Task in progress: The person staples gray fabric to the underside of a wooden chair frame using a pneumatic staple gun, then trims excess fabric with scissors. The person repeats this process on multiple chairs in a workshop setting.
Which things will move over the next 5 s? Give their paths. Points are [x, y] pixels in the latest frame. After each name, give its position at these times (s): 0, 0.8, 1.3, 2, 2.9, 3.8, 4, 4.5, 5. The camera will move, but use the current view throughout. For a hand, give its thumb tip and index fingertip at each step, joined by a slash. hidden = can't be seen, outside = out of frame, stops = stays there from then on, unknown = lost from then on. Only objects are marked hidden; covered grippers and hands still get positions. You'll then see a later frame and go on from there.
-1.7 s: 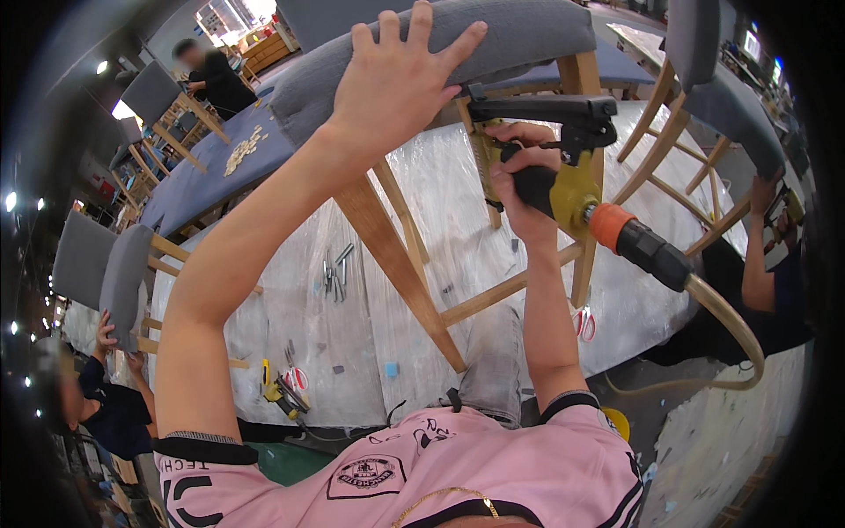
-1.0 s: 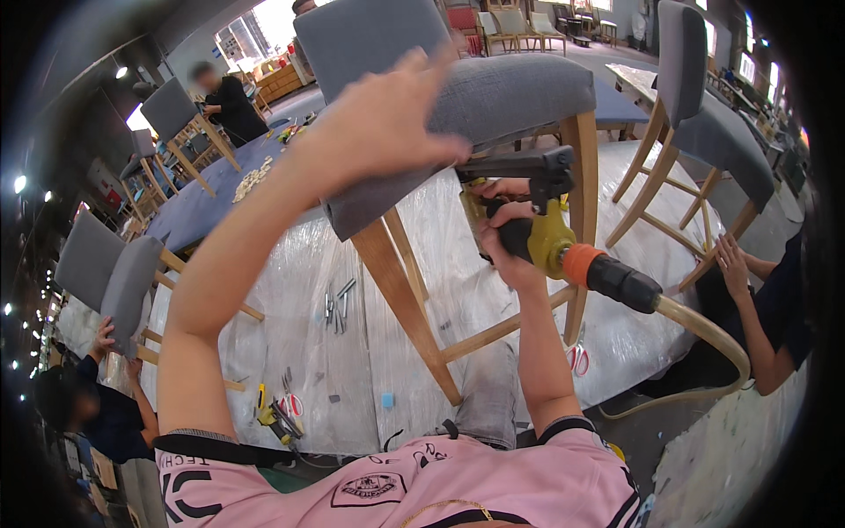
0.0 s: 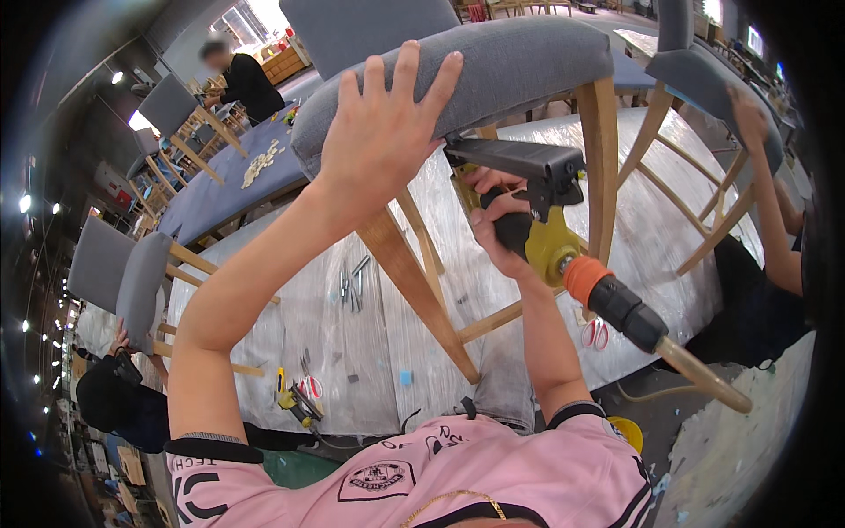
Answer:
wooden chair with gray upholstery: [469, 86] [426, 95] [438, 106] [448, 98] [369, 87] [372, 85] [380, 73] [384, 75] [389, 75]
yellow and black pneumatic staple gun: [532, 222] [518, 199] [501, 249] [485, 249] [556, 371] [550, 374] stops
left hand: [429, 136]/[457, 58] [419, 110]/[373, 38] [413, 147]/[421, 58] [392, 162]/[429, 73] [277, 85]/[304, 66] [301, 71]/[324, 63] [291, 77]/[315, 67] [275, 87]/[306, 68] [350, 121]/[294, 84]
right hand: [471, 210]/[483, 214] [464, 204]/[479, 202] [452, 235]/[463, 233] [442, 240]/[443, 217] [595, 358]/[583, 356] [586, 327]/[595, 322] [584, 331]/[596, 325] [583, 339]/[600, 333] [597, 330]/[617, 317]

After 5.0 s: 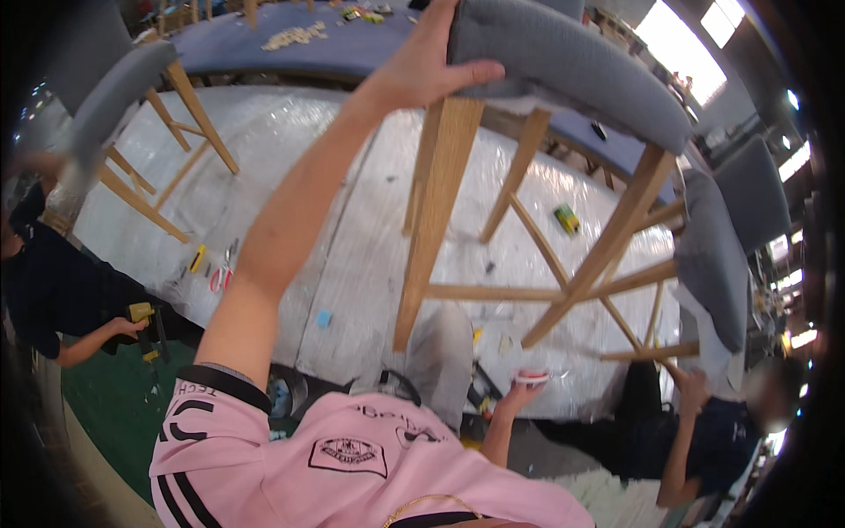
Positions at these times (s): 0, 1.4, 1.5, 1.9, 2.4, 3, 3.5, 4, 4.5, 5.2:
wooden chair with gray upholstery: [568, 73] [581, 121] [582, 119] [583, 119] [584, 117] [580, 97] [569, 55] [570, 55] [569, 84] [589, 130]
yellow and black pneumatic staple gun: [483, 393] [483, 393] [483, 393] [483, 393] [483, 393] [483, 393] [483, 393] [483, 393] [481, 386] [522, 404]
scissors with red and white handles: [532, 378] [487, 224] [486, 221] [485, 224] [489, 222] [537, 353] [511, 352] [497, 345] stops
left hand: [498, 72]/outside [481, 115]/outside [480, 115]/outside [481, 116]/outside [478, 114]/outside [468, 86]/[482, 1] [486, 39]/outside [480, 30]/outside [562, 27]/outside [534, 91]/[574, 21]
right hand: [523, 371]/[541, 369] [465, 204]/[483, 180] [467, 201]/[482, 178] [466, 199]/[477, 183] [468, 195]/[478, 179] [531, 313]/[542, 301] [499, 345]/[506, 352] [445, 388]/[436, 393] [469, 373]/[456, 378] [510, 421]/[508, 403]

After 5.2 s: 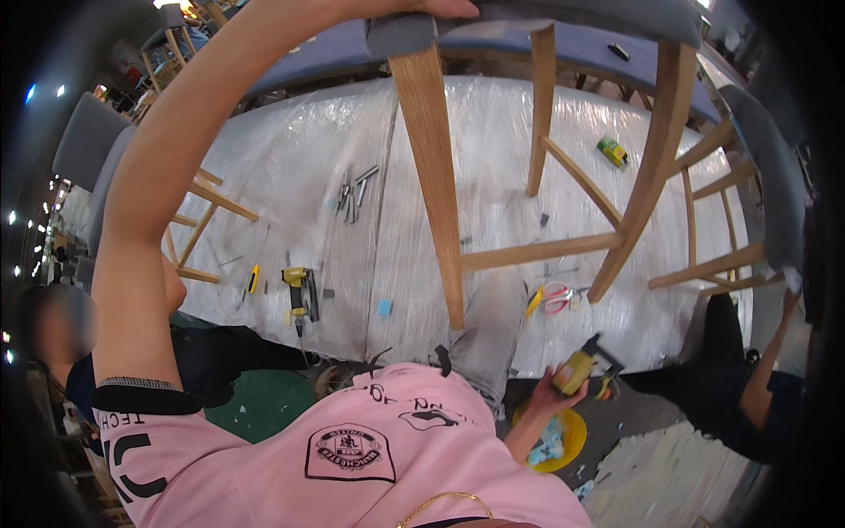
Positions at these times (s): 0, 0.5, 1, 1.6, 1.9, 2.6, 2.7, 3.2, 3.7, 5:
wooden chair with gray upholstery: [541, 16] hidden hidden [536, 20] [539, 22] [543, 27] [510, 17] [532, 14] outside outside
yellow and black pneumatic staple gun: [582, 367] [609, 325] [590, 319] [553, 183] [549, 187] [559, 206] [529, 188] [543, 160] [571, 173] [543, 338]
right hand: [588, 371]/[582, 351] [626, 328]/[626, 296] [550, 277]/[592, 248] [455, 152]/[482, 105] [463, 158]/[472, 117] [455, 185]/[463, 140] [442, 180]/[448, 133] [442, 161]/[453, 109] [481, 181]/[498, 125] [548, 314]/[553, 321]

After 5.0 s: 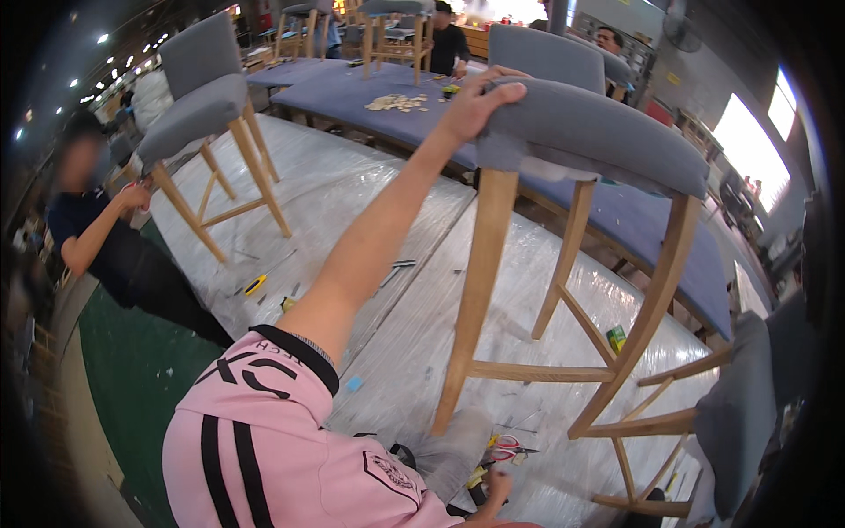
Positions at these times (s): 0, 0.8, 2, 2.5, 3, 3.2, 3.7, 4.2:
wooden chair with gray upholstery: [588, 139] [541, 202] [572, 250] [592, 234] [572, 233] [561, 232] stops
scissors with red and white handles: [508, 450] [508, 450] [508, 450] [508, 450] [508, 450] [522, 452] [519, 461] [601, 400]
left hand: [519, 90]/[526, 84] [430, 84]/[381, 69] [491, 86]/[442, 68] [492, 92]/[426, 60] [486, 107]/[428, 65] [494, 115]/[434, 72] [498, 123]/[439, 75] [486, 121]/[428, 75]
right hand: [490, 467]/[491, 475] [556, 363]/[593, 350] [607, 365]/[607, 362] [609, 355]/[601, 352] [500, 431]/[499, 428] [508, 432]/[513, 431] [519, 451]/[518, 453] [616, 388]/[621, 374]

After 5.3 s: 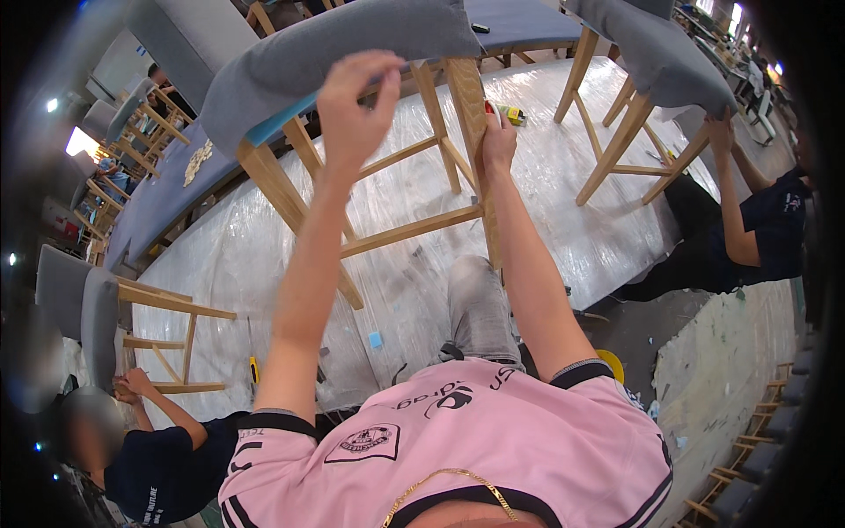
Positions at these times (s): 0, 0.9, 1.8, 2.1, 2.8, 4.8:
wooden chair with gray upholstery: [337, 55] [333, 73] [330, 78] stops
scissors with red and white handles: [490, 114] [490, 142] [484, 121] [484, 122] [484, 125] [525, 261]
left hand: [399, 71]/[400, 59] [449, 42]/outside [442, 75]/outside [438, 74]/outside [425, 65]/outside [480, 53]/[465, 2]
right hand: [490, 112]/[496, 109] [479, 166]/[476, 140] [472, 122]/[460, 116] [470, 123]/[459, 117] [469, 122]/[460, 120] [456, 79]/[481, 64]

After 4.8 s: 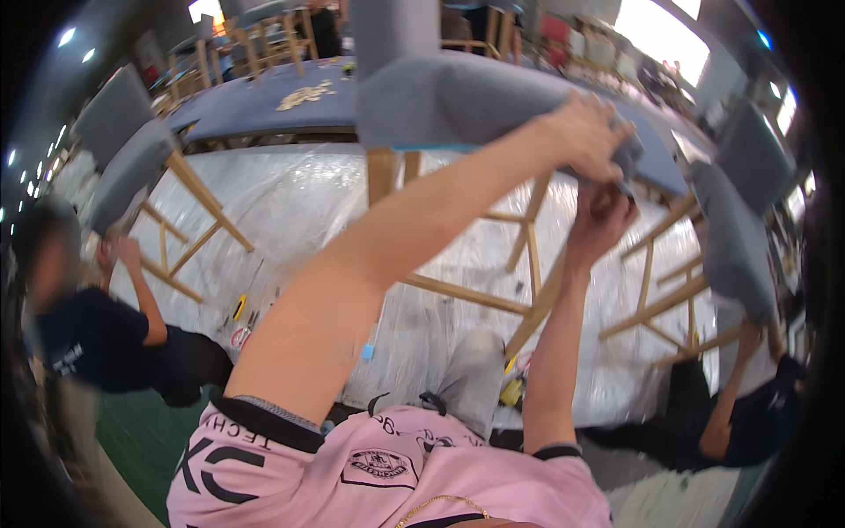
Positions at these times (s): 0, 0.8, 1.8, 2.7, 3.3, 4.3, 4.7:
wooden chair with gray upholstery: [482, 112] [492, 110] [497, 104] [507, 98] [507, 94] [509, 95] [502, 93]
left hand: [615, 175]/[626, 124] [604, 165]/[623, 113] [585, 164]/[638, 131] [582, 152]/[627, 142] [580, 150]/[625, 138] [583, 157]/[626, 140] [584, 143]/[619, 138]
right hand: [583, 183]/[609, 182] [582, 194]/[585, 193] [588, 167]/[598, 164] [596, 167]/[593, 164] [589, 161]/[582, 156] [592, 168]/[583, 167] [585, 170]/[575, 169]

